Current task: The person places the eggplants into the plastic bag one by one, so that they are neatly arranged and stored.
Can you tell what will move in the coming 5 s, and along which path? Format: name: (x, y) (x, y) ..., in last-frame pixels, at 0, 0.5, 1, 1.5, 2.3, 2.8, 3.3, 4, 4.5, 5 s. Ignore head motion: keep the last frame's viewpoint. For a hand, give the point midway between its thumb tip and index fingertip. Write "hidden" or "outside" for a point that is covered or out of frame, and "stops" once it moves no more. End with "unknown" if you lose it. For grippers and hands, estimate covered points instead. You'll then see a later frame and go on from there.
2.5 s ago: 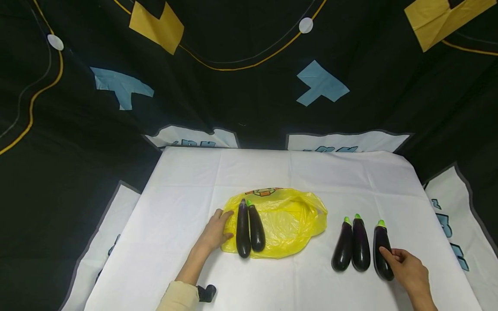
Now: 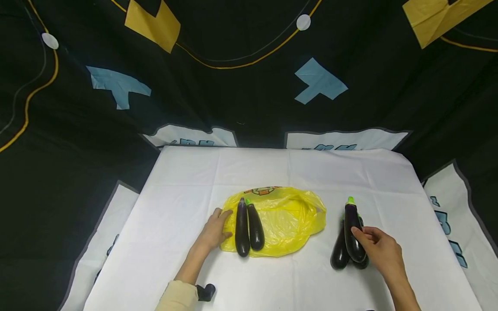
dark purple eggplant with green stem: (353, 232) (331, 226) (306, 222) (292, 224) (276, 227) (269, 230) (266, 231) stops
right hand: (351, 228) (327, 222) (302, 219) (287, 221) (271, 225) (265, 228) (262, 229) stops

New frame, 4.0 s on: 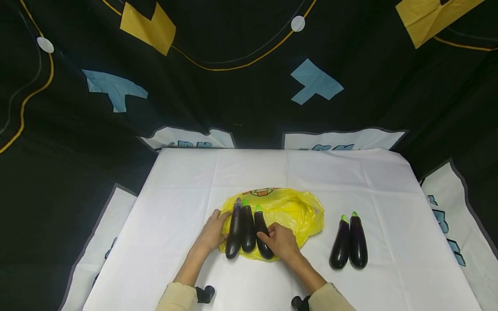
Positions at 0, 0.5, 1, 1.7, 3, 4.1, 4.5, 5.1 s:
right hand: (257, 233) (257, 233) (258, 232) (259, 230) (277, 226) (361, 230) (353, 235) (351, 237)

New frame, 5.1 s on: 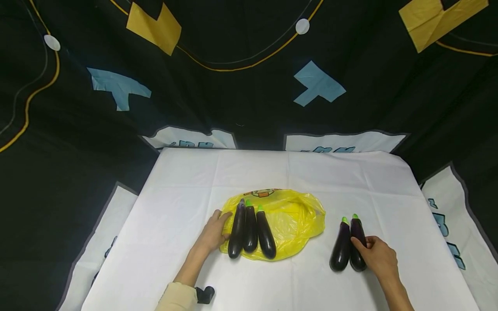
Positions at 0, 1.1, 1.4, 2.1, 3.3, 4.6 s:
dark purple eggplant with green stem: (358, 244) (358, 245) (358, 245) (358, 245) (361, 244) (335, 228)
right hand: (352, 238) (352, 239) (353, 239) (354, 238) (358, 237) (330, 222)

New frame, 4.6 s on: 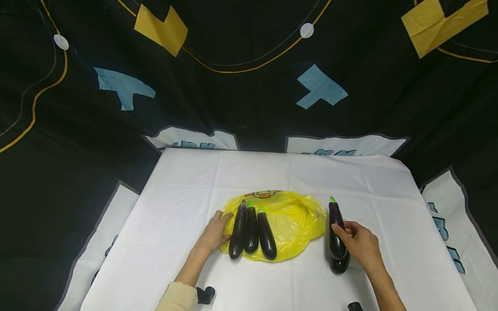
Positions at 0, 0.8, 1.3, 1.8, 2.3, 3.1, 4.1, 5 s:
dark purple eggplant with green stem: (336, 230) (307, 228) (292, 229) (280, 232) stops
right hand: (331, 224) (301, 223) (286, 223) (274, 226) (271, 229) (271, 228) (289, 222) (349, 239)

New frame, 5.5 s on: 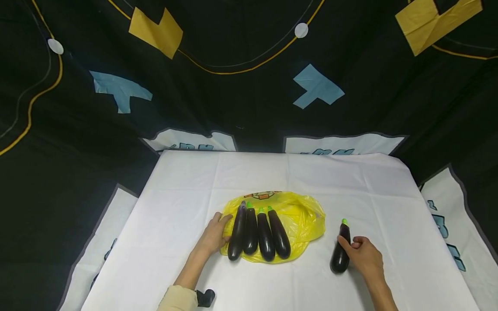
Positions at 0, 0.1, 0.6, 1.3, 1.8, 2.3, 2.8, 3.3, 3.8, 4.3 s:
dark purple eggplant with green stem: (342, 248) (342, 248) (342, 248) (342, 248) (343, 248) (343, 246) (343, 244) (339, 234) (326, 227) (309, 224)
right hand: (340, 237) (339, 238) (338, 240) (339, 240) (339, 239) (340, 239) (340, 236) (335, 225) (321, 218) (302, 216)

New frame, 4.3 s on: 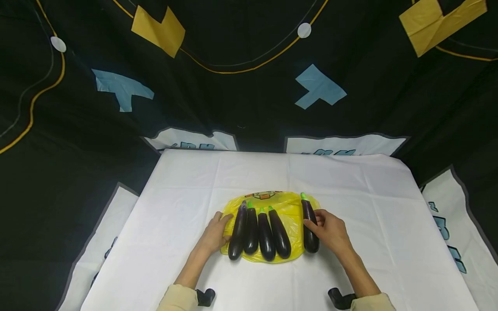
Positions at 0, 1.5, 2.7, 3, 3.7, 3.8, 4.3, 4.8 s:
dark purple eggplant with green stem: (310, 225) (293, 229) stops
right hand: (303, 216) (285, 221) (281, 221) (281, 221) (282, 219) (282, 219) (285, 219) (299, 221)

